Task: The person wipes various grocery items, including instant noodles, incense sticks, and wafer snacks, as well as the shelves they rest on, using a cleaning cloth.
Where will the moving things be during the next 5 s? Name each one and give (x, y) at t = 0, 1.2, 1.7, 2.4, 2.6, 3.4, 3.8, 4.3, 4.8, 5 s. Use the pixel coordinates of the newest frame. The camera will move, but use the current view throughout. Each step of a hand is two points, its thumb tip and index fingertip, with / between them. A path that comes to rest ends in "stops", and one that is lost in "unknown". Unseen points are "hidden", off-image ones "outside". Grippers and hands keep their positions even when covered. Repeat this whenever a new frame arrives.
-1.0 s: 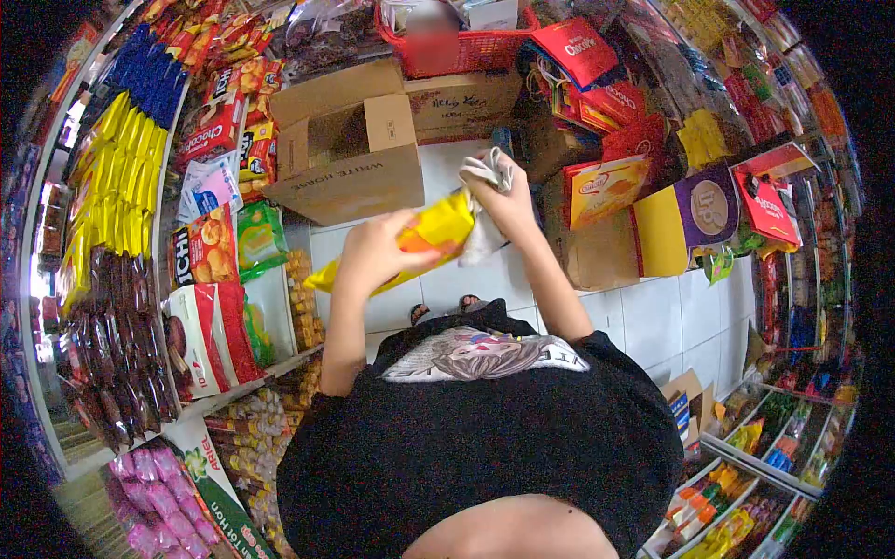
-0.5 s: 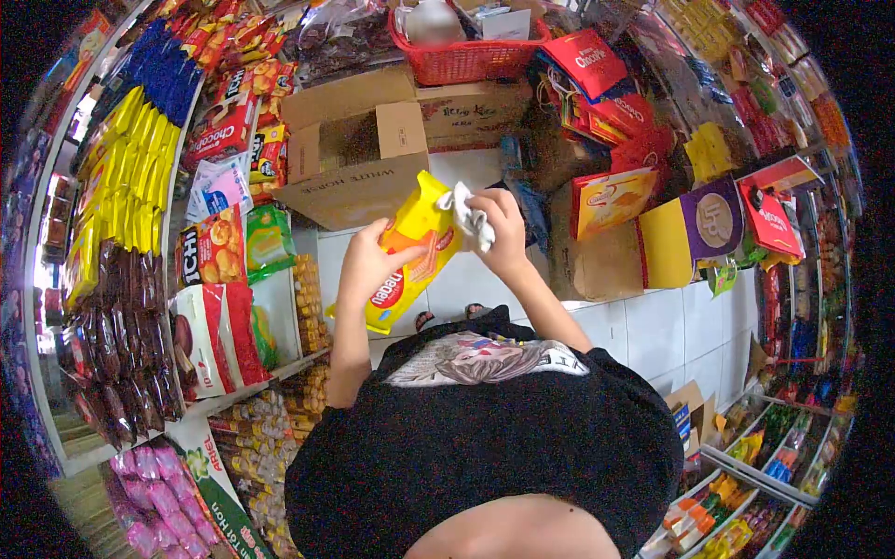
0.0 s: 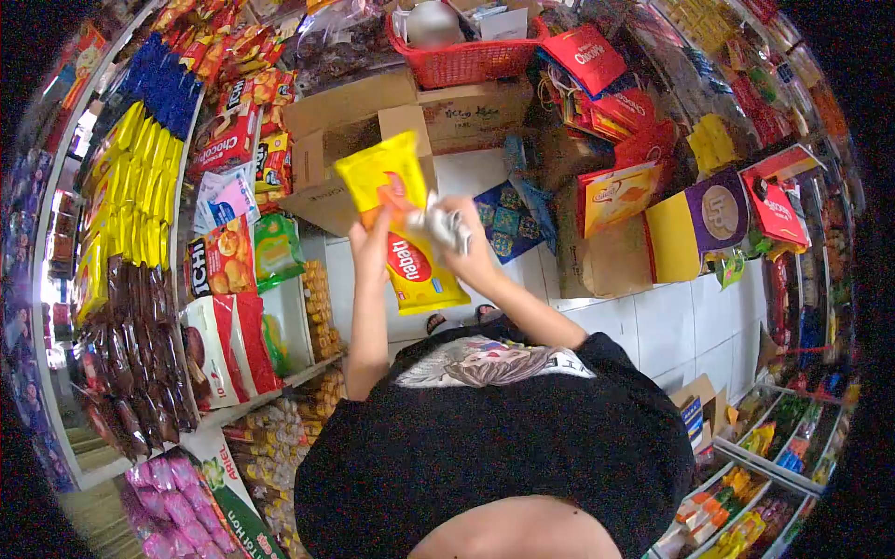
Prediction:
yellow Nabati wafer pack: (401, 226) (375, 211) (388, 204) (425, 234) (417, 241) (343, 233) (327, 227) (119, 163) (101, 170) (96, 192)
white cleaning cloth: (443, 228) (418, 276) (409, 287) (450, 142) (416, 175) (415, 306) (413, 297) (420, 276) (419, 275) (404, 273)
left hand: (383, 206)/(385, 201) (354, 203)/(386, 189) (356, 214)/(387, 178) (387, 217)/(408, 195) (385, 220)/(408, 201) (304, 246)/(318, 218) (315, 247)/(341, 219) (109, 182)/(111, 171) (77, 185)/(77, 198) (85, 178)/(62, 212)
right hand: (441, 237)/(450, 208) (419, 288)/(417, 255) (416, 280)/(418, 254) (441, 142)/(451, 127) (419, 181)/(423, 155) (402, 279)/(400, 256) (391, 253)/(367, 277) (428, 246)/(403, 252) (430, 246)/(406, 251) (414, 245)/(391, 252)

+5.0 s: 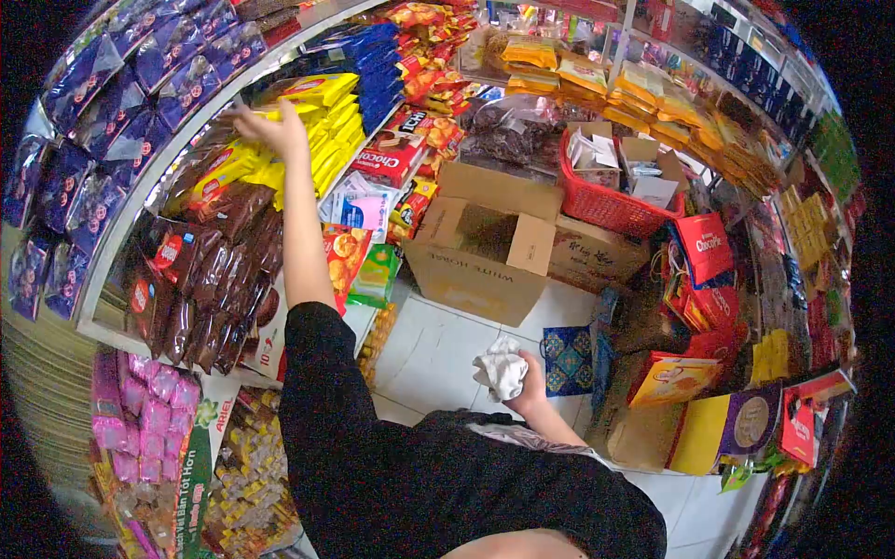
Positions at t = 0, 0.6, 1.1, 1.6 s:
white cleaning cloth: (501, 369) (468, 337) (489, 248) (501, 181)
blue Oreo cookie pack: hidden (345, 48) (345, 48) (384, 58)
left hand: (284, 98)/(241, 105) (240, 186)/(225, 170) (380, 60)/(366, 41) (407, 70)/(404, 58)
right hand: (522, 352)/(500, 347) (486, 317)/(465, 316) (499, 230)/(479, 235) (508, 163)/(491, 170)

